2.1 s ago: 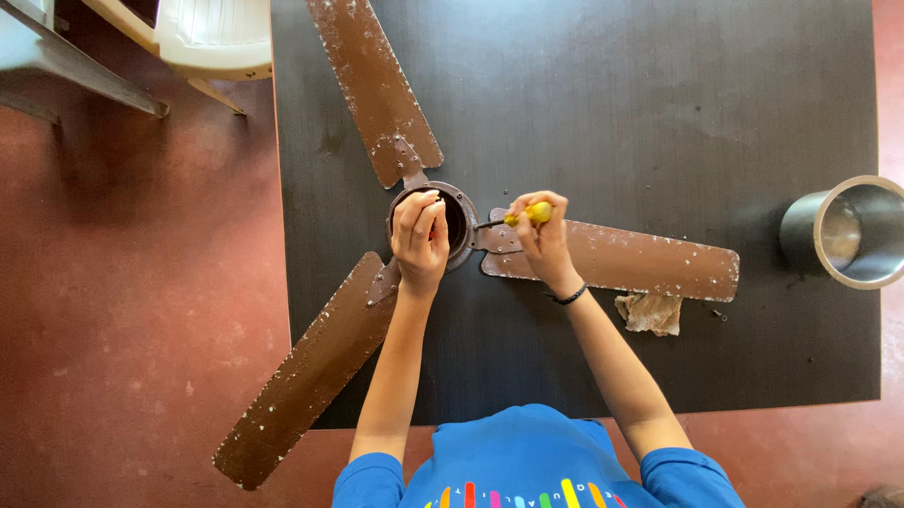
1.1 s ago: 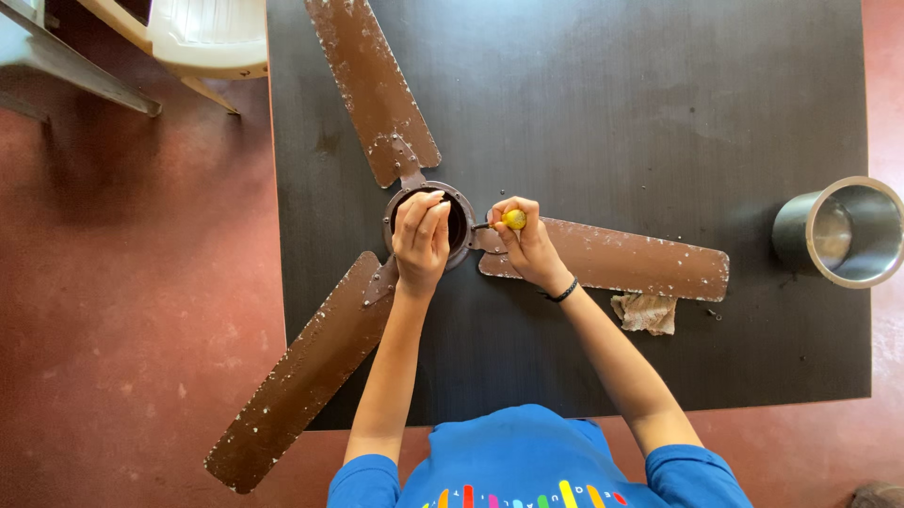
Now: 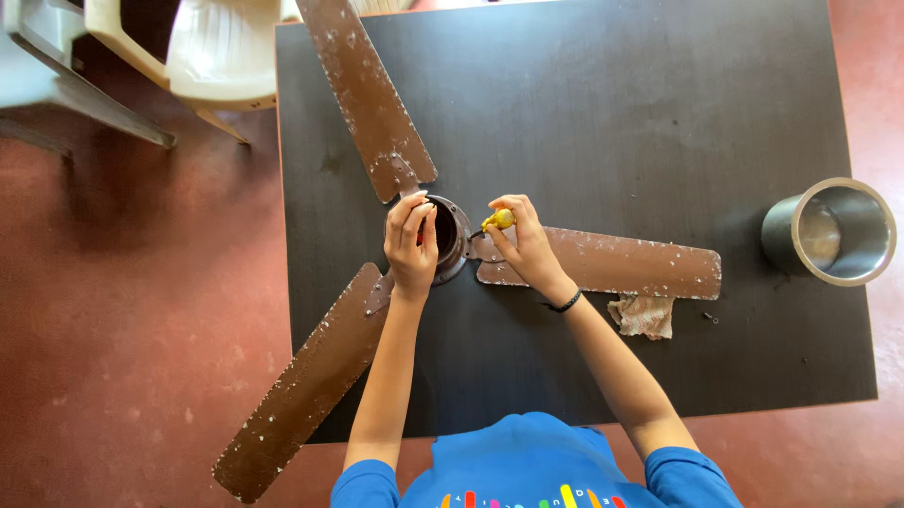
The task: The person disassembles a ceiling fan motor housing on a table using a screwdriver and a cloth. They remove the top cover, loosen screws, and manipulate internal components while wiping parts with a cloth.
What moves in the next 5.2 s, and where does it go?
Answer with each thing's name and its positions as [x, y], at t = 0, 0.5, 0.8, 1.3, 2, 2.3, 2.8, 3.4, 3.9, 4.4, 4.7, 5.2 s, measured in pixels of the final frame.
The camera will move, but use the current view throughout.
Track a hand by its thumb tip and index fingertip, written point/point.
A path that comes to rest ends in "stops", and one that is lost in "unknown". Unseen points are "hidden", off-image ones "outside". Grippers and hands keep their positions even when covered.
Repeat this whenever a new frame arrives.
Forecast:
yellow-handled screwdriver: [497, 220] [492, 227] [494, 227] [496, 227] [493, 226] [493, 226] [490, 229] [487, 234] [491, 227] [495, 233] [490, 229] [485, 236]
brown ceiling fan: [431, 240] [427, 251] [427, 251] [436, 254] [435, 256] [435, 256] [434, 256] [435, 260] [437, 260] [436, 261] [429, 262] [429, 262]
brown speckled fan blade: [607, 264] [607, 264] [607, 264] [607, 264] [617, 248] [618, 250] [619, 246] [617, 253] stops
left hand: [434, 209]/[428, 204] [436, 223]/[423, 206] [505, 244]/[510, 216] [429, 208]/[423, 183] [428, 211]/[427, 192] [427, 211]/[428, 193] [427, 211]/[428, 193] [428, 212]/[429, 195] [427, 215]/[431, 199] [425, 213]/[430, 194] [452, 226]/[455, 207] [491, 249]/[509, 229]
right hand: [491, 229]/[495, 206] [489, 235]/[498, 214] [503, 235]/[500, 213] [493, 234]/[494, 214] [494, 235]/[491, 215] [493, 236]/[490, 216] [489, 238]/[485, 216] [489, 244]/[479, 225] [494, 236]/[479, 221] [503, 241]/[479, 241] [496, 236]/[475, 232] [498, 242]/[484, 216]

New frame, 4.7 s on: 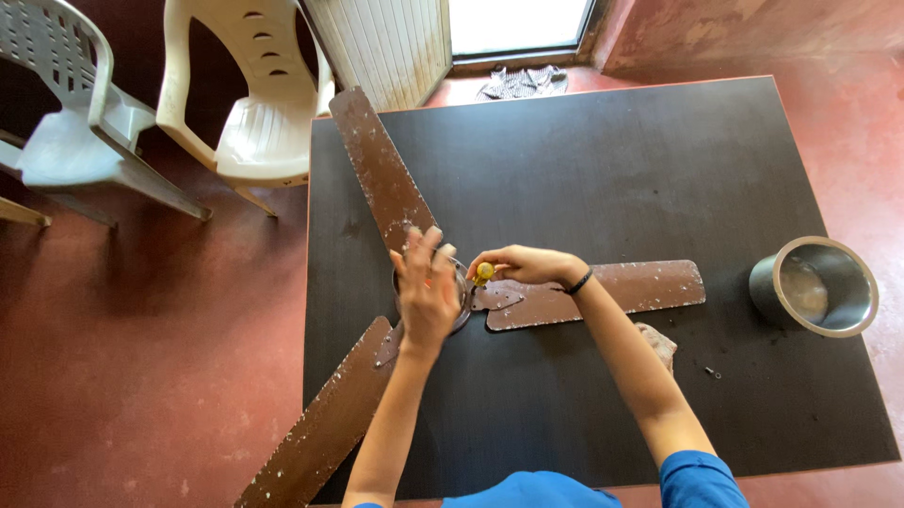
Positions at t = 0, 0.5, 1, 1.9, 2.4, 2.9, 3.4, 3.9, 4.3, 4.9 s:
left hand: [448, 265]/[450, 247] [484, 287]/[498, 268] [483, 288]/[494, 270] [421, 259]/[411, 238] [417, 262]/[408, 240] [420, 261]/[411, 238] [462, 284]/[458, 261] [476, 295]/[492, 275] [488, 292]/[485, 277] [484, 290]/[484, 273]
right hand: [489, 278]/[470, 275] [490, 284]/[478, 262] [479, 287]/[480, 270] [472, 295]/[465, 276] [481, 290]/[461, 276] [480, 291]/[477, 273] [488, 286]/[480, 269] [487, 290]/[479, 276] stops

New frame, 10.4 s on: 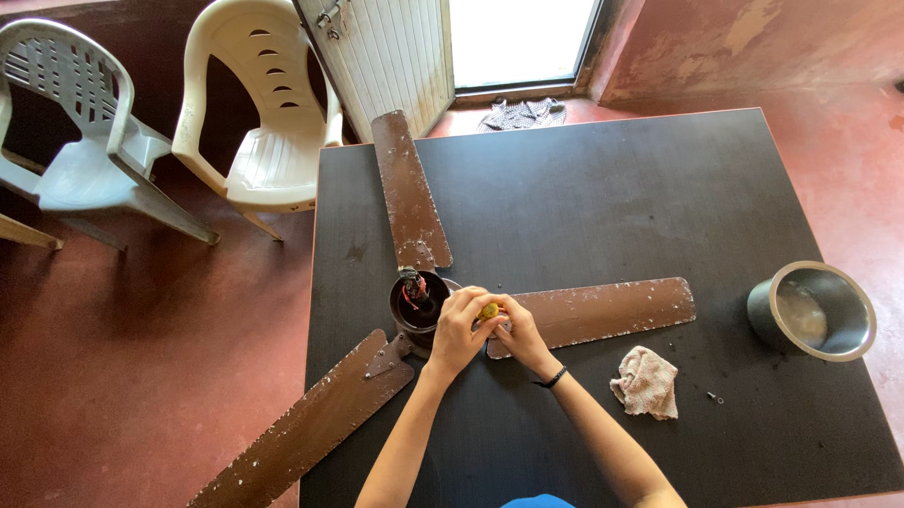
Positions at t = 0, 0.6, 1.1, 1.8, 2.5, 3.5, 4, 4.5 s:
left hand: [501, 316]/[493, 296] [498, 315]/[496, 293] [503, 318]/[493, 297] [507, 318]/[494, 299] [502, 316]/[498, 298] [449, 282]/[417, 261] [422, 281]/[420, 262] [421, 279]/[420, 261]
right hand: [488, 319]/[489, 300] [492, 320]/[491, 298] [489, 322]/[487, 301] [489, 321]/[489, 302] [493, 321]/[489, 300] [487, 318]/[481, 304] [486, 314]/[481, 301] [485, 314]/[469, 302]

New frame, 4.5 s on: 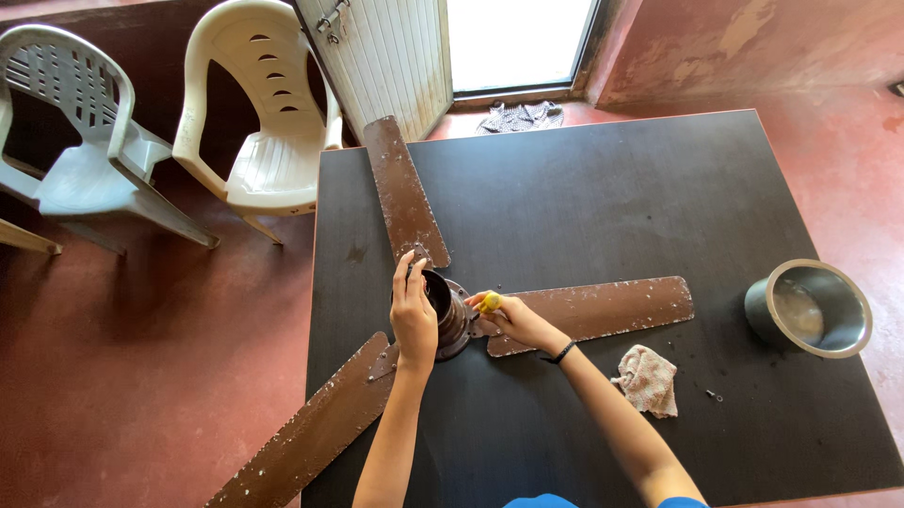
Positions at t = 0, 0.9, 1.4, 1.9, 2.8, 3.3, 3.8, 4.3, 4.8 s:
yellow-handled screwdriver: [487, 303] [508, 314] [548, 365] [601, 384] [628, 380] stops
brown ceiling fan: [438, 315] [441, 317] [427, 296] stops
left hand: [422, 278]/[422, 261] [429, 284]/[424, 264] [519, 362]/[513, 344] [574, 388]/[568, 375] [586, 389]/[574, 380] [584, 395]/[570, 385] [543, 362]/[539, 357] [471, 340]/[473, 343] [485, 338]/[487, 342]
right hand: [485, 313]/[469, 302] [501, 322]/[487, 308] [537, 371]/[524, 349] [601, 393]/[593, 372] [649, 383]/[632, 373] [640, 385]/[629, 376] [605, 361]/[603, 357] [504, 322]/[504, 318] [476, 305]/[478, 300]

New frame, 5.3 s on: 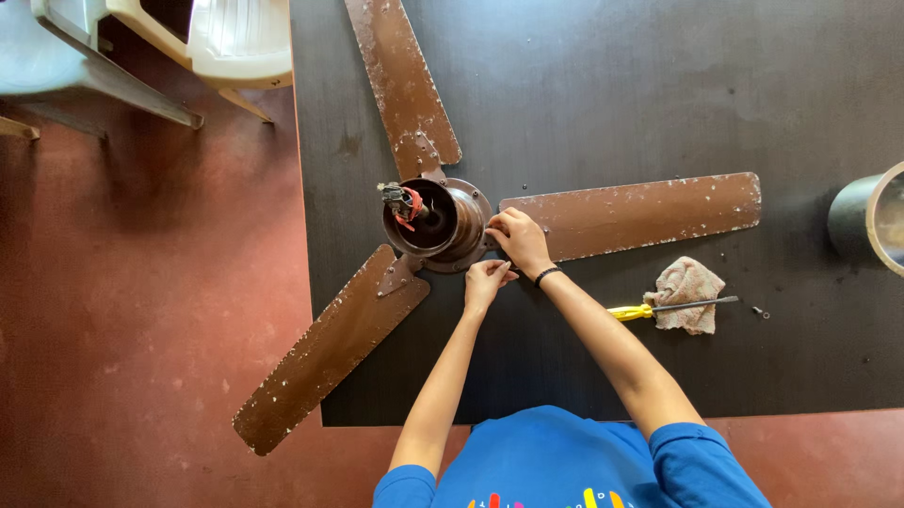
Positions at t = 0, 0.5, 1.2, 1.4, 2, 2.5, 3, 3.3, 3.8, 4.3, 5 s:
brown speckled fan blade: [629, 216] [629, 216] [629, 216] [629, 216] [629, 216] [629, 216] [629, 216] [629, 216] [629, 216] [629, 216] [633, 235]
right hand: [488, 230]/[494, 225] [490, 231]/[490, 224] [490, 229]/[492, 223] [488, 230]/[494, 222] [488, 233]/[491, 227] [497, 236]/[492, 230] [484, 229]/[491, 226] [487, 234]/[492, 228] [487, 232]/[495, 228] [527, 210]/[519, 227] [550, 284]/[536, 205]

